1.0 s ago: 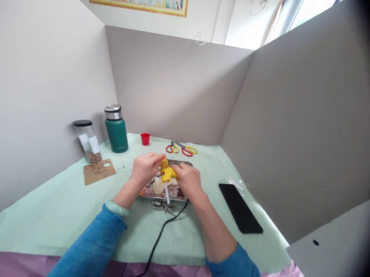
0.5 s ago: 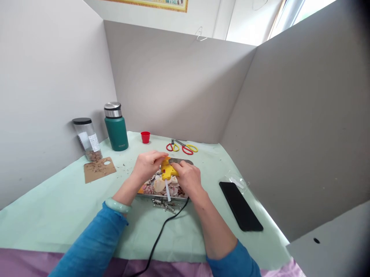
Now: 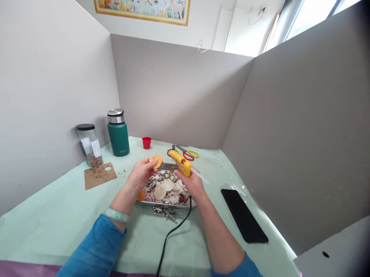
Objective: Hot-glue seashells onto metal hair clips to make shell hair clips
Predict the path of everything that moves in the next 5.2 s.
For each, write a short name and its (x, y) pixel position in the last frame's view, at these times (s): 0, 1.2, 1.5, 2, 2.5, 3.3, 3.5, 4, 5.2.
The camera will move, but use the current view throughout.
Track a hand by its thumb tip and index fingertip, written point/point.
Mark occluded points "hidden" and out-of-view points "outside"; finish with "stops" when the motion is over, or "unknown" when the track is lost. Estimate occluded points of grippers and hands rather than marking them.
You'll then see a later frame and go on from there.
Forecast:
yellow hot glue gun: (182, 163) (189, 161) (190, 161) (192, 161) (191, 160) (191, 160) (189, 160) (192, 161) (199, 159)
orange scallop shell: (156, 162) (174, 170) (175, 170) (175, 169) (174, 168) (175, 168) (175, 167) (178, 165) (187, 161)
left hand: (160, 160)/(159, 163) (172, 171)/(172, 172) (173, 171)/(171, 175) (174, 173)/(173, 178) (173, 172)/(171, 176) (174, 172)/(173, 174) (173, 172)/(173, 175) (174, 171)/(173, 174) (180, 185)/(182, 197)
right hand: (177, 171)/(177, 166) (180, 170)/(183, 164) (180, 170)/(184, 165) (181, 169)/(185, 165) (179, 169)/(183, 164) (179, 170)/(183, 164) (178, 170)/(182, 165) (180, 169)/(184, 165) (188, 166)/(190, 164)

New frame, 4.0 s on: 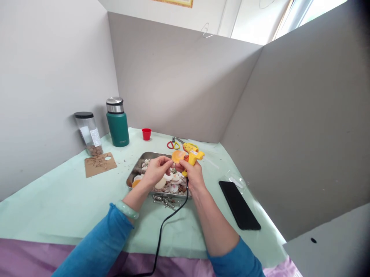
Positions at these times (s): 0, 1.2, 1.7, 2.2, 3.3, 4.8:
yellow hot glue gun: (193, 153) (199, 151) (191, 146) (182, 154) (177, 156) (171, 165)
orange scallop shell: (179, 156) (187, 153) (176, 154) hidden (163, 150) (165, 153)
left hand: (174, 162)/(173, 165) (180, 175)/(181, 186) outside (177, 164)/(179, 166) (163, 154)/(165, 152) (162, 152)/(165, 153)
right hand: (180, 160)/(184, 157) (189, 158)/(190, 156) (180, 157)/(183, 152) (173, 166)/(174, 163) (169, 165)/(171, 163) (179, 167)/(175, 161)

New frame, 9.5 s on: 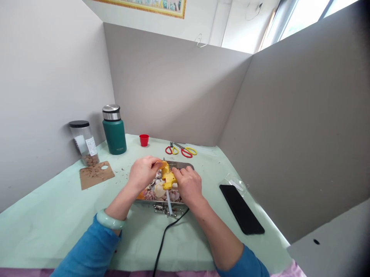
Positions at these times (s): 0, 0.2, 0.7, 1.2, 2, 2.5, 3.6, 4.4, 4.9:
yellow hot glue gun: (168, 178) (169, 178) (170, 178) (169, 180) (179, 168) (181, 163) (179, 165) stops
orange scallop shell: (163, 164) (165, 166) (167, 166) (169, 170) (163, 157) (161, 159) (159, 158) (168, 163) (164, 161)
left hand: (161, 164)/(163, 165) (163, 166)/(167, 167) (164, 166)/(165, 168) (168, 166)/(170, 168) (163, 157)/(165, 155) (163, 159)/(162, 160) (160, 158)/(161, 159) (169, 163)/(169, 165) (166, 161)/(166, 163)

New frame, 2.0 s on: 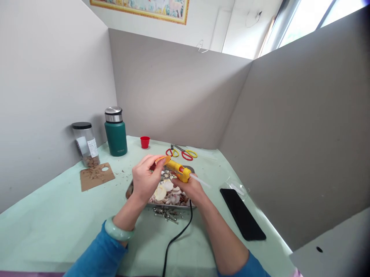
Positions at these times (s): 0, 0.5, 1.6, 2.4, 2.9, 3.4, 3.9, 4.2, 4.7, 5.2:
orange scallop shell: (164, 160) (162, 162) (159, 161) (168, 166) (164, 164) (165, 164) (158, 162) (166, 166) (161, 164) (165, 166)
left hand: (163, 160)/(166, 158) (163, 162)/(163, 162) (161, 161)/(161, 161) (169, 166)/(169, 167) (166, 164)/(166, 165) (165, 163)/(166, 162) (161, 161)/(160, 160) (166, 165)/(167, 166) (162, 164)/(163, 165) (168, 168)/(169, 168)

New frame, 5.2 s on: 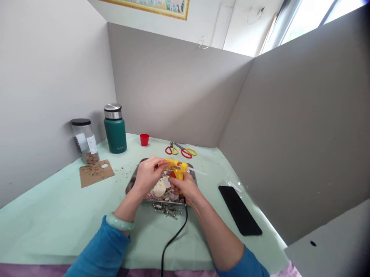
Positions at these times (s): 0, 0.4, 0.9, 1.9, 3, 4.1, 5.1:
yellow hot glue gun: (179, 167) (180, 166) (175, 176) (172, 186) (172, 186) (172, 186) (193, 161)
orange scallop shell: (165, 162) (164, 161) (160, 164) (167, 168) (169, 167) (161, 167) (175, 184)
left hand: (167, 164)/(169, 165) (165, 161)/(166, 162) (164, 162)/(162, 165) (171, 169)/(169, 170) (172, 167)/(170, 169) (164, 167)/(163, 169) (166, 175)/(170, 170)
right hand: (169, 178)/(168, 174) (170, 177)/(169, 173) (174, 186)/(177, 177) (174, 169)/(175, 177) (175, 171)/(173, 172) (271, 267)/(256, 252) (188, 169)/(184, 167)

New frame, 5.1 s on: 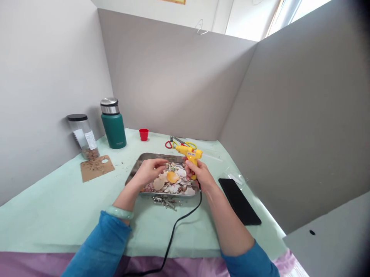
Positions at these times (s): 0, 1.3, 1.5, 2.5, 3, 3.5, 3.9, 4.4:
left hand: (165, 169)/(169, 164) (161, 175)/(165, 169) (156, 163)/(159, 156) (167, 192)/(169, 197) (171, 207)/(169, 210) (170, 210)/(172, 210) (170, 208)/(171, 211) (159, 201)/(163, 204)

